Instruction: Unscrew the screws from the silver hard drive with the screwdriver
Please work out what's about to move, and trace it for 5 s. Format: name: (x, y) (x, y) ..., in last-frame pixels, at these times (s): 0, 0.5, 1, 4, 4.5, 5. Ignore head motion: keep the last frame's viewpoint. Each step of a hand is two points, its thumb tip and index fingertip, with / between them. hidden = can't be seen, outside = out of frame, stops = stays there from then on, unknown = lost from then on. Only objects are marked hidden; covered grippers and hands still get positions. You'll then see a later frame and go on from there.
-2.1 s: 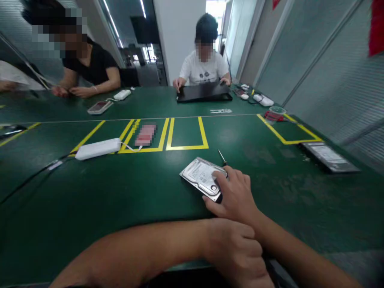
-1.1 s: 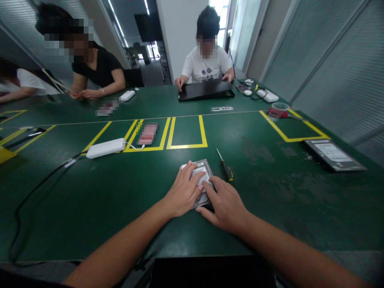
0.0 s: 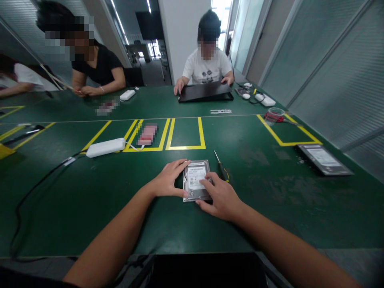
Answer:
right hand: (200, 201)/(201, 184) (201, 202)/(199, 183) (231, 186)/(226, 184) unknown

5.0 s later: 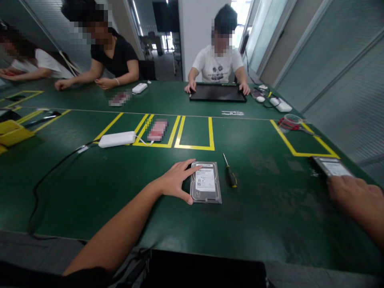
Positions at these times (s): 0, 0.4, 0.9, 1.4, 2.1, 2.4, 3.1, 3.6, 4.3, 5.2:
right hand: (329, 184)/(331, 188) (276, 155)/(279, 163) (213, 162)/(215, 167) (211, 175)/(214, 177) (213, 174)/(214, 179) (213, 173)/(214, 177) (214, 171)/(213, 177) (213, 171)/(213, 178) (211, 175)/(209, 179) (206, 182)/(205, 185)

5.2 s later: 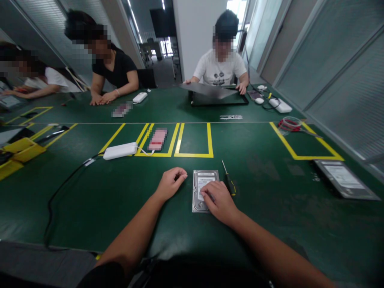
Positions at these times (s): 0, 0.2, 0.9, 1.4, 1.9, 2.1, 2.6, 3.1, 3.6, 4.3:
left hand: (186, 175)/(185, 177) (185, 176)/(184, 177) (186, 175)/(186, 178) (193, 170)/(192, 172) (193, 170)/(193, 171) (194, 170)/(194, 171) (194, 170)/(194, 171) (193, 172)/(195, 170) (199, 180)/(192, 169) (205, 189)/(195, 172)
right hand: (204, 193)/(203, 196) (203, 194)/(203, 196) (204, 196)/(203, 197) (207, 193)/(205, 194) (206, 192)/(205, 194) (206, 193)/(205, 195) (206, 194)/(205, 196) (206, 195)/(205, 197) (209, 190)/(208, 191) (225, 186)/(234, 189)

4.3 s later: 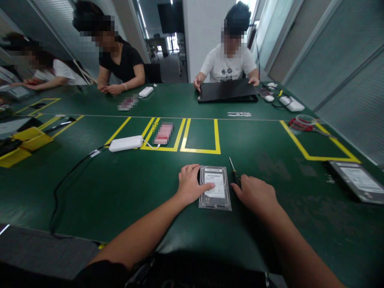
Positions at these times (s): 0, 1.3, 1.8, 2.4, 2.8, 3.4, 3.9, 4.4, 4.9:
black and yellow screwdriver: (235, 175) (213, 141) (210, 141) (208, 142) (206, 141) (203, 142) stops
left hand: (213, 185)/(202, 167) (202, 169)/(202, 164) stops
right hand: (234, 183)/(242, 187) (211, 139)/(214, 140) (209, 141)/(211, 141) (208, 142)/(210, 142) (207, 145)/(206, 135) (205, 143)/(206, 141) (204, 143)/(205, 141) (208, 142)/(203, 140) (209, 143)/(203, 138)

